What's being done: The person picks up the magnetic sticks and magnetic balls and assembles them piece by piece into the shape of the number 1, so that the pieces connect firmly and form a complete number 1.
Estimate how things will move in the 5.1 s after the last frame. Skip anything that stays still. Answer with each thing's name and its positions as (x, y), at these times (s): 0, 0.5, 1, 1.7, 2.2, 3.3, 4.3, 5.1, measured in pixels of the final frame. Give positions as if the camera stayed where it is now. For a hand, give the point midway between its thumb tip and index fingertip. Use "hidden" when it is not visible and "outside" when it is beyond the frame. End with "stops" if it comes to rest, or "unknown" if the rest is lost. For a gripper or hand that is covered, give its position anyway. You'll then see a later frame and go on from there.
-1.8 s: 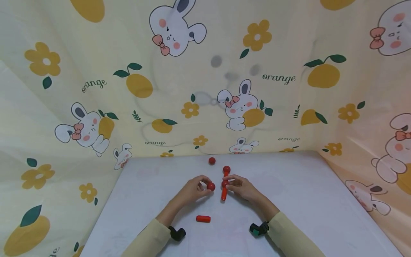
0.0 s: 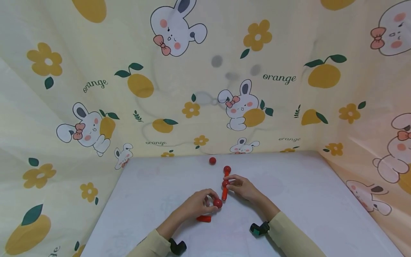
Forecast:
left hand: (222, 204) (224, 205) (226, 203) (226, 204) (224, 203) (214, 211) (212, 218) (210, 220)

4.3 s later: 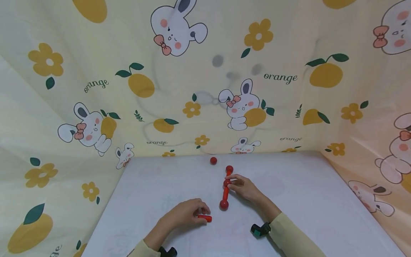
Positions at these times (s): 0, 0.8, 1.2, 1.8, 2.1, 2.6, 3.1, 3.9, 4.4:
red magnetic stick: (205, 218) (204, 217) (205, 216) (208, 213) (212, 214) (216, 215) (218, 216) (221, 214) (221, 214)
left hand: (212, 218) (211, 219) (211, 217) (213, 215) (216, 217) (221, 219) (222, 218) (225, 217) (225, 217)

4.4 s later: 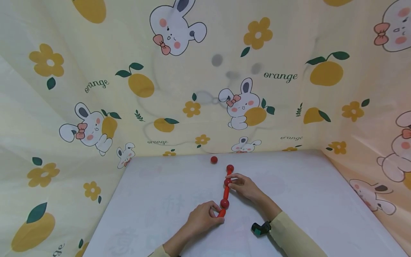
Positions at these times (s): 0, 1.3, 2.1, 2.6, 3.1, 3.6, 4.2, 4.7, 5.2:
left hand: (226, 216) (225, 214) (224, 213) (224, 213) (224, 212) (218, 198) (215, 179) (214, 170) (216, 164)

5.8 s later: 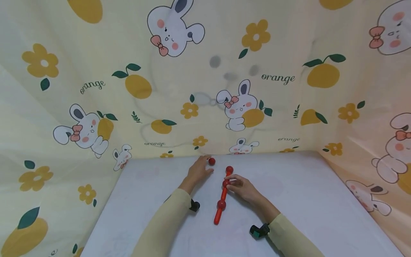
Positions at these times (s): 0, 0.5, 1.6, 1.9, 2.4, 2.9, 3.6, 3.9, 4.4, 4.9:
red magnetic ball: (212, 161) (212, 161) (210, 163) (210, 165) (209, 172) (208, 181) (206, 196) (203, 203) (202, 211) (204, 216)
left hand: (215, 163) (216, 162) (214, 163) (215, 165) (213, 172) (213, 181) (211, 197) (208, 204) (207, 211) (209, 216)
right hand: (230, 183) (229, 182) (230, 183) (230, 183) (230, 182) (230, 183) (230, 182) (233, 182) (232, 189) (226, 196)

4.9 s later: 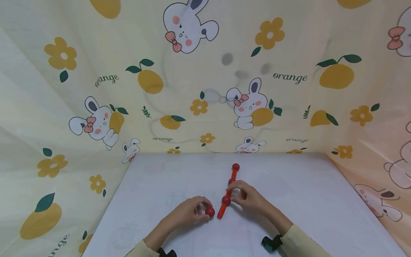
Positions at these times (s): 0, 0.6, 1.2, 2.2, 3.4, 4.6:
red magnetic stick: (222, 211) (222, 211) (222, 211) (222, 211) (224, 211) (231, 212)
red magnetic ball: (210, 212) (211, 218) (213, 220) (216, 221) (219, 222) (230, 225)
left hand: (214, 213) (216, 218) (217, 220) (220, 221) (223, 222) (235, 225)
right hand: (232, 194) (228, 203) (227, 206) (227, 206) (235, 199) (236, 200)

